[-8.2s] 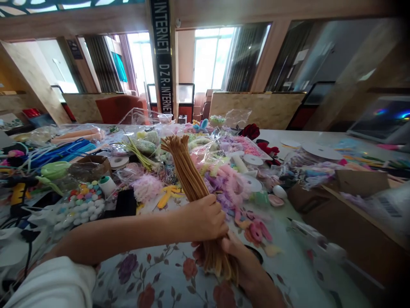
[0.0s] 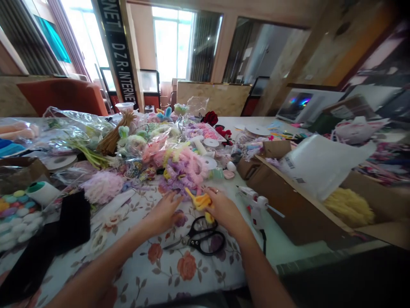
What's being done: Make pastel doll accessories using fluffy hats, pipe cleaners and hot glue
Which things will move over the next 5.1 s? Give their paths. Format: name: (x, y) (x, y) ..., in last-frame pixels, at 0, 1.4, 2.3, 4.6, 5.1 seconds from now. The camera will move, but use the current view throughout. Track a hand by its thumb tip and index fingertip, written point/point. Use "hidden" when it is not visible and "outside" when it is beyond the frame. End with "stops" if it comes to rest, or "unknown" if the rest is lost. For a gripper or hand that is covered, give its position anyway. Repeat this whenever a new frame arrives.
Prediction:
yellow fuzzy strip: (202, 204) (202, 193) stops
fluffy pink yarn bundle: (102, 187) (101, 184) (138, 189) (220, 162) (163, 198)
left hand: (181, 212)/(184, 196) (107, 182)/(99, 171) (137, 191)/(129, 176) (125, 210)/(130, 199) (171, 211)/(168, 177)
right hand: (207, 207)/(203, 190) (168, 216)/(162, 207) (153, 209)/(162, 177) (217, 163)/(215, 150) (168, 206)/(163, 178)

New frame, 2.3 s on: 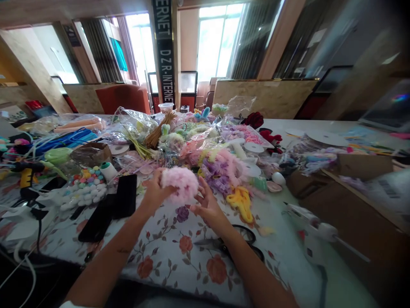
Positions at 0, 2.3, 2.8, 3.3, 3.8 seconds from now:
fluffy pink yarn bundle: (179, 184) (273, 172) (203, 197) (200, 196) (201, 181)
left hand: (176, 186)/(170, 171) (162, 200)/(166, 191) (207, 212)/(206, 178) (200, 205)/(200, 187) (195, 185)/(194, 174)
right hand: (191, 205)/(198, 177) (267, 173)/(265, 158) (204, 206)/(202, 178) (218, 196)/(215, 201) (203, 205)/(207, 217)

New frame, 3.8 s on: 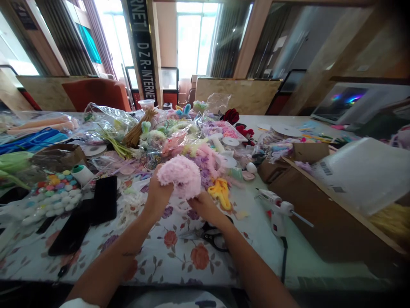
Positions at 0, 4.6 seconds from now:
left hand: (176, 180)/(175, 169) (146, 228)/(142, 208)

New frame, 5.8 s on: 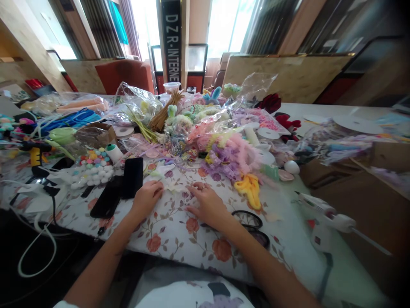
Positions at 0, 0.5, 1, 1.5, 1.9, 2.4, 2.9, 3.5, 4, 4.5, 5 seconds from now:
small pale pink fluff scrap: hidden (176, 161) (215, 163) (217, 171) (218, 175) (213, 175) hidden hidden hidden hidden hidden
small pale green scrap: (154, 175) (154, 175) (154, 175) (154, 175) (154, 175) (154, 175) (154, 175) (157, 172) (159, 170) (161, 168) (151, 159)
left hand: (164, 189)/(164, 189) (176, 158)/(174, 163) (213, 162)/(211, 161) (190, 185)/(194, 179) (183, 179)/(183, 178) (181, 177)/(184, 177) (185, 199)/(191, 195) (154, 170)/(158, 171) (163, 182)/(166, 184) (153, 167)/(156, 169) (149, 157)/(150, 157)
right hand: (188, 206)/(187, 190) (202, 183)/(202, 187) (210, 180)/(210, 179) (202, 189)/(204, 177) (218, 181)/(216, 179) (216, 180)/(214, 179) (210, 185)/(211, 174) (202, 191)/(202, 179) (202, 193)/(201, 182) stops

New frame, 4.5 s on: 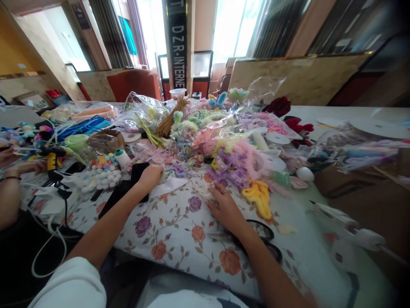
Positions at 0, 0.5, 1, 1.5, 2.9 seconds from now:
small pale green scrap: (167, 173) (158, 165) (89, 112) hidden hidden
left hand: (159, 172)/(162, 174) (156, 162)/(157, 162) (95, 103)/(89, 103) (113, 113)/(109, 109) (164, 191)/(160, 187)

